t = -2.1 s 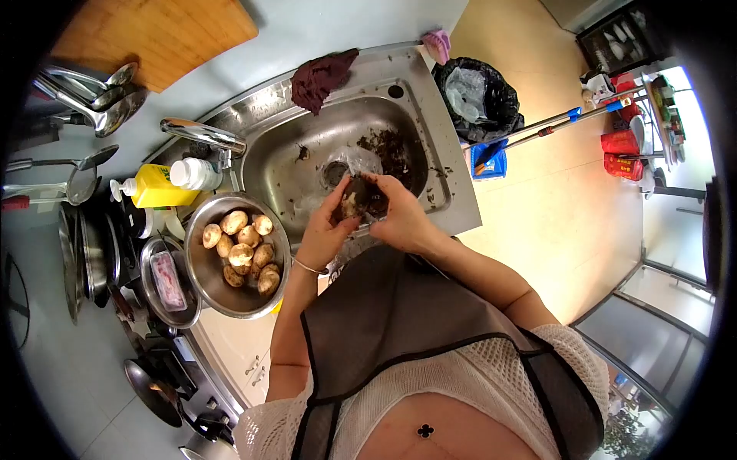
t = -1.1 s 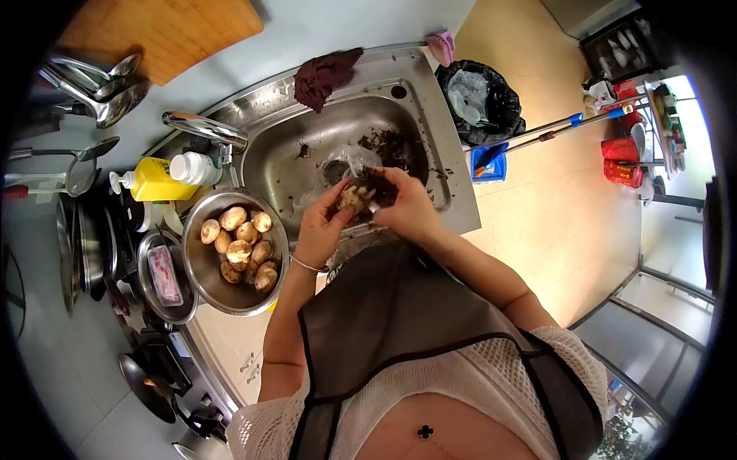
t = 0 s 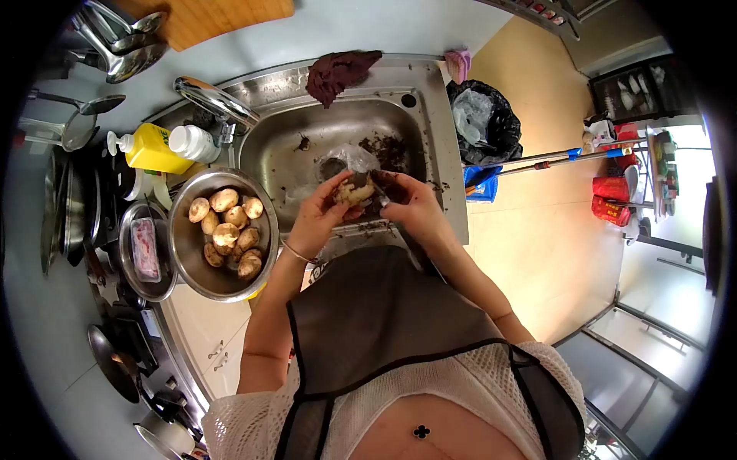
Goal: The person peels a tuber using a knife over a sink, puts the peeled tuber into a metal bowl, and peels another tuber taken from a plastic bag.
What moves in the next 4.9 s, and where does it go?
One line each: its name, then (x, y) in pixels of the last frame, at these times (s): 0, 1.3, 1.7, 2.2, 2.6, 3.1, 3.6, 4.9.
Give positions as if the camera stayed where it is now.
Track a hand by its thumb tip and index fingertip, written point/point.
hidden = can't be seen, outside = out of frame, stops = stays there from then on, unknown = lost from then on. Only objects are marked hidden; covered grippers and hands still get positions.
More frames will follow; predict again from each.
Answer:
oval brown taro tuber: (356, 191) (353, 203) (354, 200) (351, 206) (357, 191) (357, 197) (358, 202) (355, 204)
small metal peeling knife: (379, 192) (382, 198) (383, 197) (376, 206) (370, 212) (370, 211) (386, 196) (382, 204)

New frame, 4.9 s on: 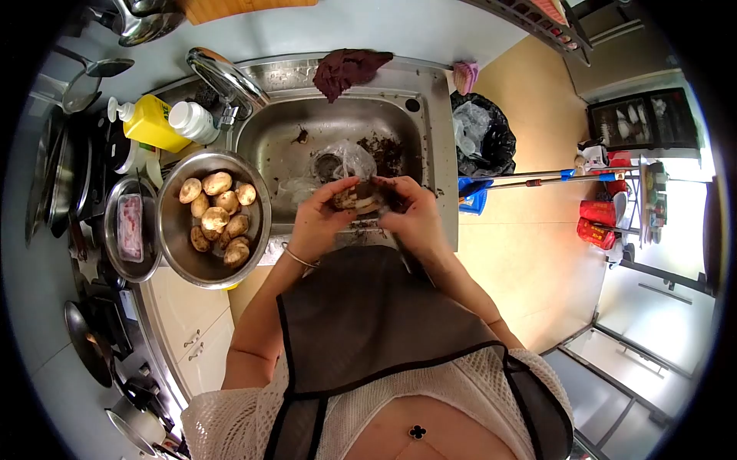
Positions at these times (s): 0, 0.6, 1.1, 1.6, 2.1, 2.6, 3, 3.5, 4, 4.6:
small metal peeling knife: (383, 201) (386, 197) (371, 218) (367, 212) (374, 207) (382, 203) (381, 200) (376, 202) (384, 198) (369, 207)
right hand: (386, 212)/(383, 176) (387, 214)/(375, 182) (370, 220)/(374, 175) (368, 223)/(369, 176) (376, 224)/(366, 182) (381, 220)/(366, 183) (379, 216)/(368, 187) (376, 218)/(373, 170) (382, 219)/(372, 185) (368, 222)/(364, 183)

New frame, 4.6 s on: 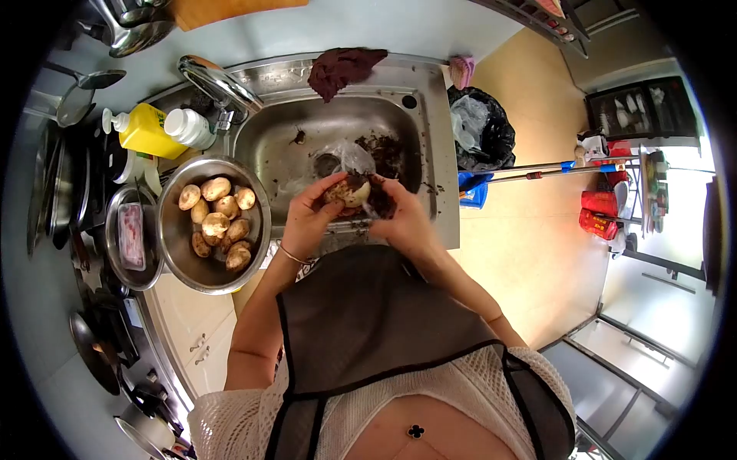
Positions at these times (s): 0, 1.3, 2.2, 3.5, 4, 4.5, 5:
small metal peeling knife: (368, 208) (381, 199) (381, 200) (366, 210) (364, 209) (364, 213) (370, 212)
right hand: (368, 223)/(362, 183) (383, 217)/(368, 189) (385, 215)/(375, 179) (371, 219)/(371, 171) (370, 218)/(366, 177) (372, 212)/(370, 174) (377, 213)/(371, 182)

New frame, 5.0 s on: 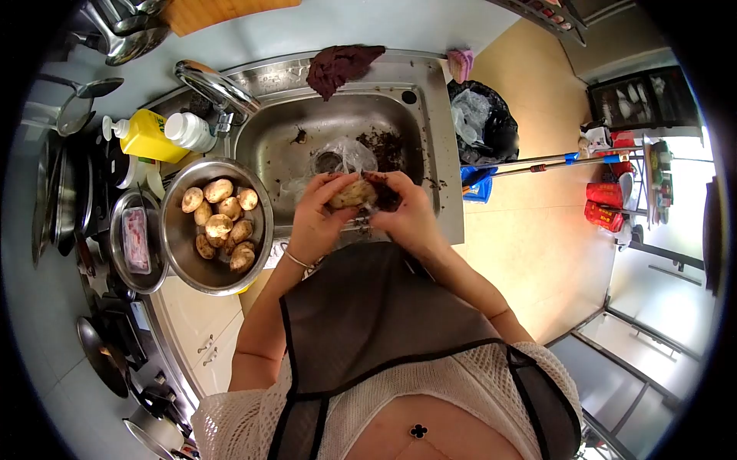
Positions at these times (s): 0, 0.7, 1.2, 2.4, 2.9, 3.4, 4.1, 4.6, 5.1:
oval brown taro tuber: (352, 194) (350, 200) (253, 205) (221, 230) stops
small metal peeling knife: (371, 209) (371, 205) (396, 175) (411, 214) (422, 208) (357, 205) (376, 179) stops
clear plastic bag: (343, 156) (343, 156) (343, 156) (346, 167) (348, 169) (351, 163) (351, 163) (354, 166) (361, 170)
dark elongated taro tuber: hidden hidden hidden hidden hidden hidden hidden (337, 174) (344, 188)
left hand: (347, 211)/(350, 175) (348, 207)/(356, 176) (257, 212)/(246, 184) (337, 182)/(335, 172) (340, 183)/(331, 170) (340, 191)/(326, 172) (344, 196)/(338, 166) (346, 188)/(341, 159) (350, 205)/(353, 169)
right hand: (377, 210)/(370, 179) (373, 219)/(366, 187) (393, 188)/(389, 161) (410, 222)/(411, 199) (422, 219)/(422, 197) (362, 211)/(353, 191) (379, 185)/(374, 161) (382, 188)/(379, 164) (377, 186)/(378, 168)

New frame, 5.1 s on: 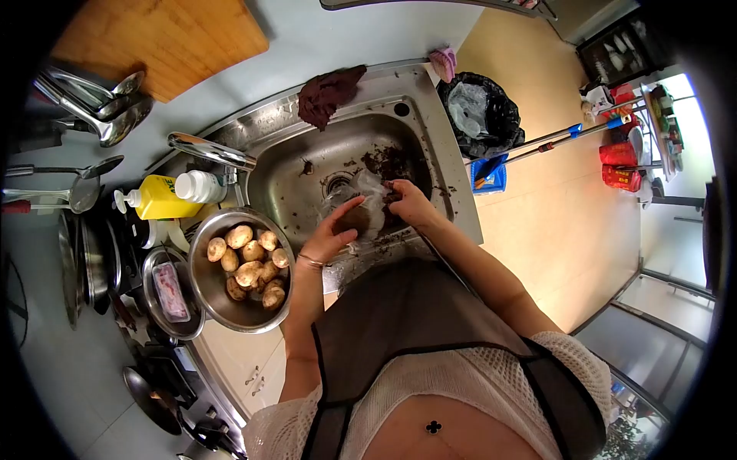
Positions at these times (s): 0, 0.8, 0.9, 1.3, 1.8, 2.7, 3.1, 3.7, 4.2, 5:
small metal peeling knife: (388, 199) (392, 216) (384, 222) (376, 225) (381, 221) (382, 222) (375, 226) (390, 215) (384, 220) (382, 217)
clear plastic bag: (364, 200) (351, 187) stops
dark elongated taro tuber: (352, 219) (335, 202) (349, 204) (340, 204) (355, 218) (359, 218) (362, 215) (362, 217) (358, 213) (366, 219)
left hand: (361, 235)/(358, 198) (338, 211)/(326, 187) (357, 218)/(345, 188) (343, 213)/(325, 184) (364, 237)/(353, 194) (364, 227)/(357, 196) (368, 226)/(361, 194) (367, 224)/(357, 194) (366, 228)/(358, 198) (373, 228)/(365, 202)
right hand: (386, 206)/(384, 188) (391, 227)/(383, 185) (383, 231)/(374, 180) (381, 240)/(372, 186) (385, 235)/(373, 193) (390, 214)/(383, 189) (379, 231)/(378, 193) (387, 228)/(376, 205) (379, 229)/(370, 203) (386, 220)/(379, 196)

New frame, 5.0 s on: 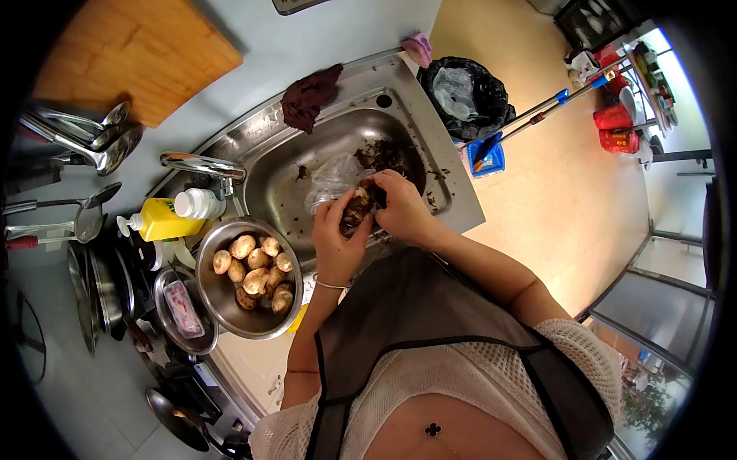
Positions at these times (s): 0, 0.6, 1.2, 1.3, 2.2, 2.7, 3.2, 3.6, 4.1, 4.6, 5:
small metal peeling knife: (373, 205) (374, 206) (376, 207) (365, 219) (383, 199) (385, 195) (383, 199) (384, 197) (379, 204) (371, 215) (368, 220)
dark elongated taro tuber: (356, 208) (336, 205) (344, 207) (348, 205) (349, 211) (351, 208) (354, 210) (352, 212) (353, 209) (353, 207) (350, 203)
left hand: (364, 217)/(353, 192) (342, 214)/(327, 195) (352, 221)/(338, 198) (355, 218)/(339, 195) (352, 219)/(345, 199) (355, 217)/(344, 199) (339, 211)/(343, 201) (347, 214)/(345, 199) (349, 222)/(345, 199) (352, 221)/(346, 200) (356, 215)/(348, 192)
right hand: (377, 208)/(367, 185) (382, 209)/(376, 157) (377, 223)/(358, 197) (373, 216)/(360, 185) (388, 217)/(365, 190) (383, 209)/(369, 193) (380, 217)/(369, 196) (388, 219)/(367, 195) (380, 221)/(365, 197) (372, 218)/(364, 193) (374, 218)/(369, 180)

